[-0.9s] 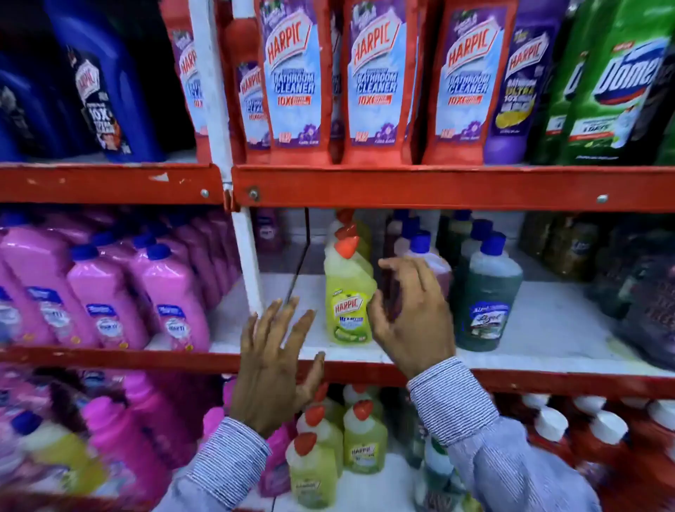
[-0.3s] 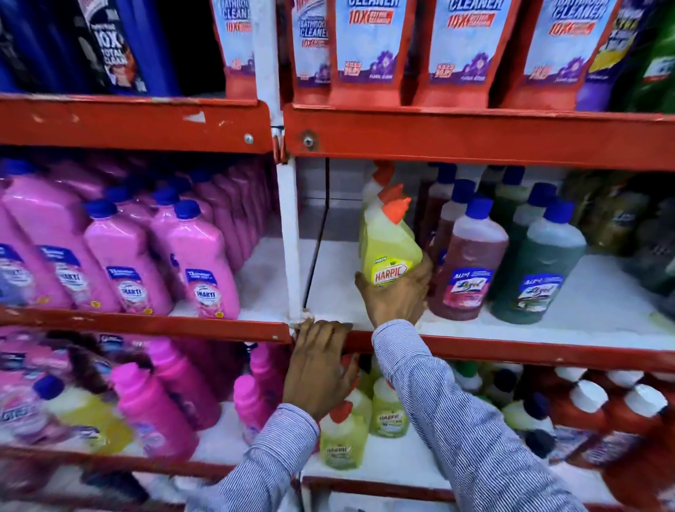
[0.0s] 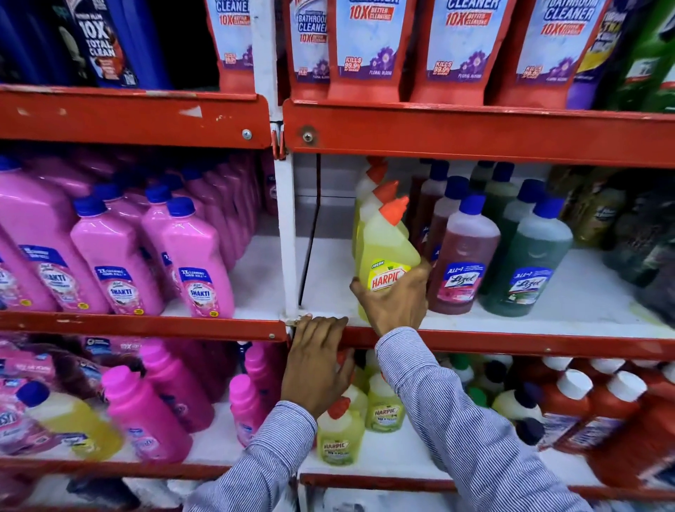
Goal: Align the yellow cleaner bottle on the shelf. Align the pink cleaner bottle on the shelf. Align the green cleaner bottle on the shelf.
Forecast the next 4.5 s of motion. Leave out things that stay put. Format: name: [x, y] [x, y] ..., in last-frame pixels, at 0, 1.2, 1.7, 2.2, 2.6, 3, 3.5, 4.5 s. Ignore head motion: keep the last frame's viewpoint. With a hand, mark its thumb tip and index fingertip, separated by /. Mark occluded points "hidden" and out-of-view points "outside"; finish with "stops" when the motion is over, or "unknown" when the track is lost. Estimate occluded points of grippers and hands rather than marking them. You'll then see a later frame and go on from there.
yellow Harpic cleaner bottle: [386, 264] [389, 278] stops
pink Lizol cleaner bottle: [463, 259] [461, 255] [466, 268] [472, 271] stops
green Lizol cleaner bottle: [529, 261] [529, 261] [529, 261] [529, 261] [527, 257] [538, 268] [550, 274] [547, 276]
left hand: [350, 353]/[344, 324] [351, 349]/[343, 325] [352, 349]/[343, 326] [352, 350]/[341, 327] [352, 350]/[343, 327] [353, 349]/[344, 328] [358, 346]/[343, 325] [371, 328]/[369, 307]
right hand: [352, 279]/[413, 263] [423, 284]/[475, 280] [429, 304]/[483, 298] [452, 303]/[500, 294] [489, 287]/[552, 282] [496, 300]/[550, 296] [519, 309]/[592, 304] [411, 332]/[405, 302]

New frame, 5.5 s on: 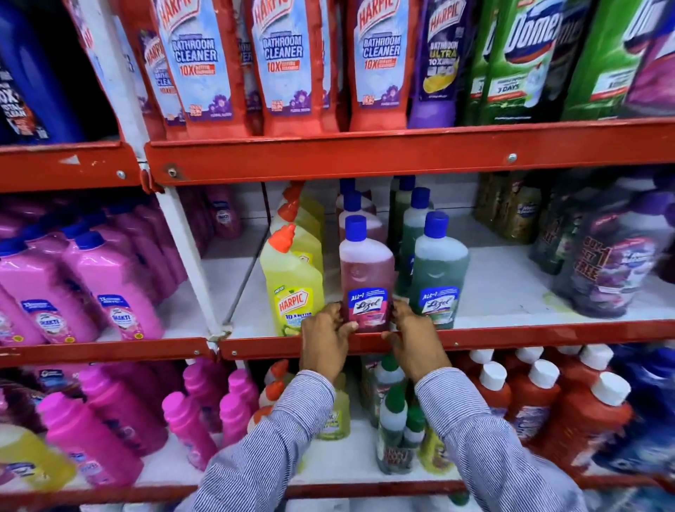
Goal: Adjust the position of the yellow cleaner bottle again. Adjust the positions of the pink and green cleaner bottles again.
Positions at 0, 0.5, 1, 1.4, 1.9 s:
left hand: [357, 324]/[351, 310] [359, 322]/[350, 306] [428, 327]/[414, 307] [427, 321]/[413, 310] [431, 318]/[417, 304]
right hand: [389, 335]/[387, 301] [386, 334]/[387, 302] [449, 335]/[451, 301] [449, 332]/[451, 304] [451, 333]/[459, 302]

